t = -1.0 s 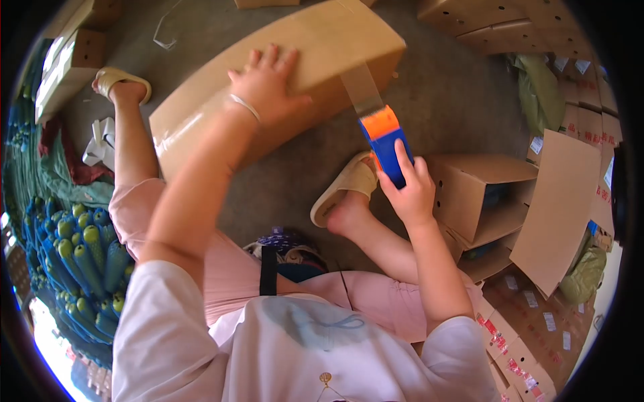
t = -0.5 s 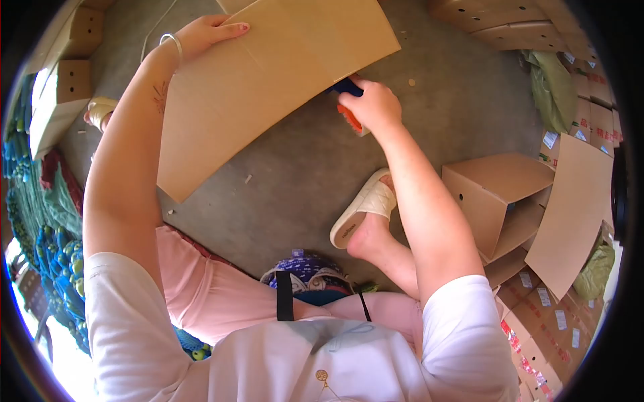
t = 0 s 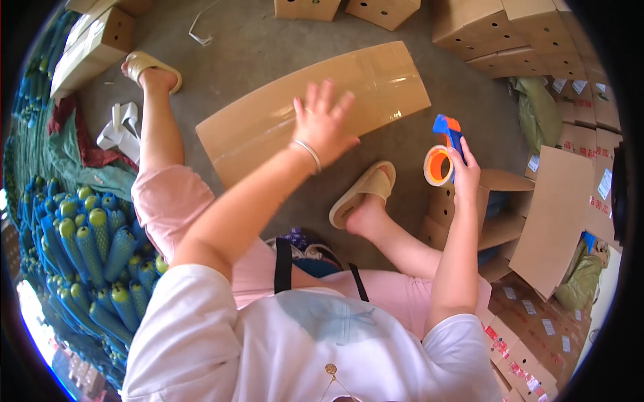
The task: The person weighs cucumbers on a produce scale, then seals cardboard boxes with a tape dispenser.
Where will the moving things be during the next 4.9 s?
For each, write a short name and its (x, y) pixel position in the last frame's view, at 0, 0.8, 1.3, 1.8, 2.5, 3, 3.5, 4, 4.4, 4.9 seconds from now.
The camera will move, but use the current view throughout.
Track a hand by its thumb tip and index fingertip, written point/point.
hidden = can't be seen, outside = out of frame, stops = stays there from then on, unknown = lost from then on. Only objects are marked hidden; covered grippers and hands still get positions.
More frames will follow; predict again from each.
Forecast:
long cardboard box: (307, 116) (305, 167) (315, 172) (315, 172) (347, 162) (312, 149) (295, 135) (298, 129) (291, 124) (273, 97)
blue and orange tape dispenser: (444, 151) (358, 200) (339, 208) (296, 213) (335, 248) (262, 165) (245, 152) (246, 150) (298, 209) (214, 116)
left hand: (354, 142)/(348, 93) (317, 210)/(330, 182) (322, 188)/(330, 192) (278, 169)/(287, 189) (267, 158)/(262, 155) (249, 176)/(234, 147) (264, 194)/(229, 147) (280, 216)/(249, 171) (255, 201)/(235, 155) (212, 129)/(184, 99)
right hand: (451, 148)/(459, 138) (364, 223)/(386, 178) (344, 242)/(361, 199) (302, 249)/(309, 207) (335, 277)/(348, 238) (273, 196)/(269, 148) (253, 181)/(251, 141) (239, 172)/(247, 132) (299, 237)/(298, 206) (212, 147)/(217, 111)

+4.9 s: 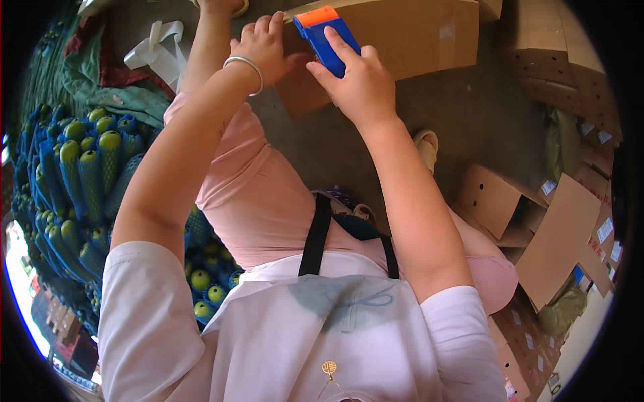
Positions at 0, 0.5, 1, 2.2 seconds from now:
long cardboard box: (377, 45) (361, 36) (366, 29) (392, 84)
blue and orange tape dispenser: (327, 38) (355, 150) (333, 101) (501, 45)
left hand: (300, 55)/(275, 16) (295, 13)/(281, 2) (291, 26)/outside (272, 85)/(286, 95)
right hand: (313, 70)/(331, 34) (345, 178)/(357, 148) (325, 97)/(334, 88) (521, 47)/(508, 41)

